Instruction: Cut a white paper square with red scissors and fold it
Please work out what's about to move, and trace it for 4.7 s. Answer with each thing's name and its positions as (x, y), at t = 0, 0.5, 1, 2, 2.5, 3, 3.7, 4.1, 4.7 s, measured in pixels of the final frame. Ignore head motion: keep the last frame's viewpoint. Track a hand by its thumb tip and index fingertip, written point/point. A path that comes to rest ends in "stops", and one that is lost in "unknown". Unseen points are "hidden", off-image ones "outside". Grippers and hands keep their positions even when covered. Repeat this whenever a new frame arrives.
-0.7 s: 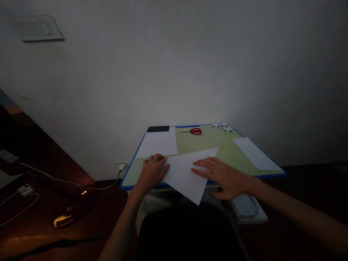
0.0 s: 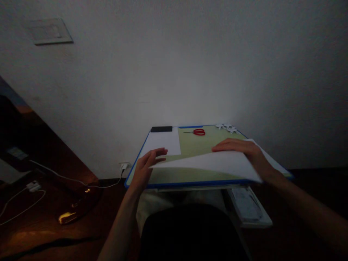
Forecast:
folded white paper sheet: (206, 162) (196, 142) (198, 143) (197, 153) (199, 153) (198, 151) (200, 150) (197, 152) (212, 176)
left hand: (156, 152)/(164, 150) (168, 149)/(167, 151) (165, 147)/(164, 153) (173, 154)/(168, 158) (165, 153)/(164, 161) (164, 157)/(162, 150) (167, 155)/(148, 137) (182, 158)/(177, 154) (173, 155)/(173, 155)
right hand: (219, 160)/(212, 155) (211, 150)/(210, 144) (220, 146)/(216, 141) (219, 153)/(218, 147) (226, 152)/(232, 130) (227, 155)/(227, 141) (230, 153)/(246, 121) (219, 162)/(220, 147) (231, 158)/(231, 158)

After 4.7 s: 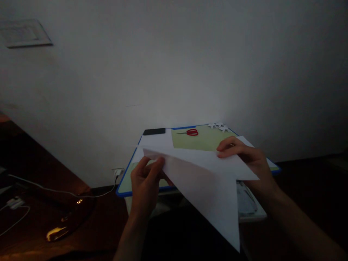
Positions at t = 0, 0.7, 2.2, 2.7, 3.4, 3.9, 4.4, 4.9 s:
folded white paper sheet: (204, 178) (188, 203) (211, 208) (211, 209) (209, 216) (206, 212) (211, 215) (210, 213)
left hand: (165, 160)/(165, 159) (206, 172)/(211, 165) (197, 176)/(202, 179) (194, 176)/(199, 175) (200, 182)/(202, 183) (195, 179)/(197, 180) (191, 181)/(194, 181) (190, 183)/(194, 181)
right hand: (220, 159)/(220, 159) (203, 171)/(196, 147) (208, 175)/(202, 174) (205, 175)/(206, 179) (204, 182)/(202, 184) (201, 182)/(197, 183) (201, 182)/(193, 185) (200, 184)/(192, 182)

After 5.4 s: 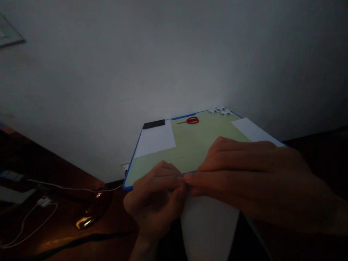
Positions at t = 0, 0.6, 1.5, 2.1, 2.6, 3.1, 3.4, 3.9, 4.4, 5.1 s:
folded white paper sheet: (208, 222) (200, 227) (191, 223) (186, 218) (187, 209) (186, 215) (190, 215) (191, 207) (197, 198) (198, 188)
left hand: (187, 186)/(189, 188) (179, 189)/(182, 189) (180, 193)/(190, 185) (181, 184)/(184, 184) (178, 175)/(177, 175) (183, 174)/(183, 174) (184, 176)/(186, 177) (185, 179)/(185, 183) (181, 182)/(188, 183) (182, 180)/(174, 198)
right hand: (198, 186)/(186, 192) (191, 194)/(187, 191) (189, 182)/(192, 185) (188, 182)/(185, 182) (192, 168)/(180, 159) (179, 172)/(180, 173) (180, 167)/(181, 176) (180, 162)/(181, 169) (179, 157)/(183, 160) (177, 153)/(179, 159)

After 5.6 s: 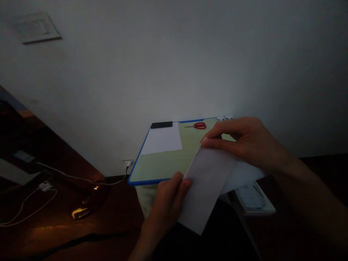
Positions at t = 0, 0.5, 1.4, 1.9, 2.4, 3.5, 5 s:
folded white paper sheet: (213, 178) (212, 170) (204, 153) (202, 150) (204, 149) (237, 157) (247, 186)
left hand: (189, 179)/(181, 194) (184, 184)/(181, 196) (165, 145)/(161, 144) (172, 140)/(169, 137) (175, 141)/(172, 141) (227, 152)/(238, 144) (244, 160)/(246, 167)
right hand: (201, 143)/(202, 147) (208, 136)/(209, 137) (221, 131)/(221, 131) (216, 132)/(218, 131) (219, 129)/(220, 130) (246, 151)/(250, 138) (243, 148)/(247, 152)

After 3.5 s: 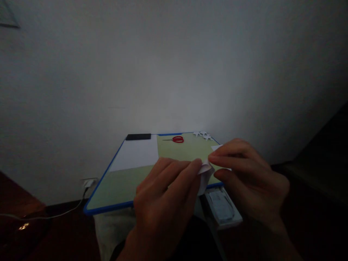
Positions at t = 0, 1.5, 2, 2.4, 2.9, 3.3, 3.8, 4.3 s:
folded white paper sheet: (204, 178) (211, 207) (202, 199) (198, 201) (198, 188) (202, 201) (199, 201) (181, 192)
left hand: (197, 172)/(205, 166) (210, 181)/(211, 187) (190, 169)/(190, 169) (183, 164)/(182, 165) (174, 168)/(168, 161) (182, 171)/(183, 173) (175, 171)/(175, 171) (149, 163)/(141, 164)
right hand: (211, 172)/(211, 162) (208, 170)/(211, 173) (193, 170)/(190, 170) (191, 176)/(191, 177) (193, 166)/(192, 171) (189, 176)/(188, 177) (192, 181)/(197, 181) (204, 172)/(206, 175)

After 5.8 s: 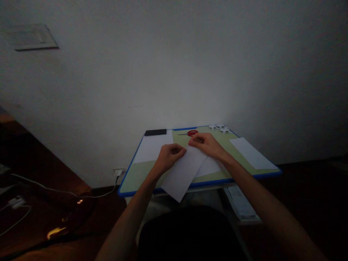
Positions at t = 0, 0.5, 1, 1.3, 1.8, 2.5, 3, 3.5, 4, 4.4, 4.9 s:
folded white paper sheet: (191, 167) (194, 156) (195, 155) (190, 157) (190, 158) (195, 145) (199, 151) (188, 164) (193, 161) (191, 156) (189, 161)
left hand: (186, 150)/(185, 153) (167, 168)/(167, 171) (164, 157)/(164, 160) (191, 141)/(192, 141) (184, 148)/(185, 148) (161, 168)/(162, 169) (177, 153)/(177, 154) (186, 159)/(189, 161) (181, 165)/(185, 167) (169, 161)/(171, 164) (165, 160)/(164, 162)
right hand: (188, 143)/(190, 145) (192, 134)/(195, 137) (195, 134)/(196, 137) (191, 138)/(193, 139) (192, 136)/(193, 137) (203, 126)/(204, 128) (207, 132)/(206, 129) (187, 155)/(191, 157) (202, 153)/(205, 158) (226, 135)/(219, 137) (214, 158)/(208, 132)

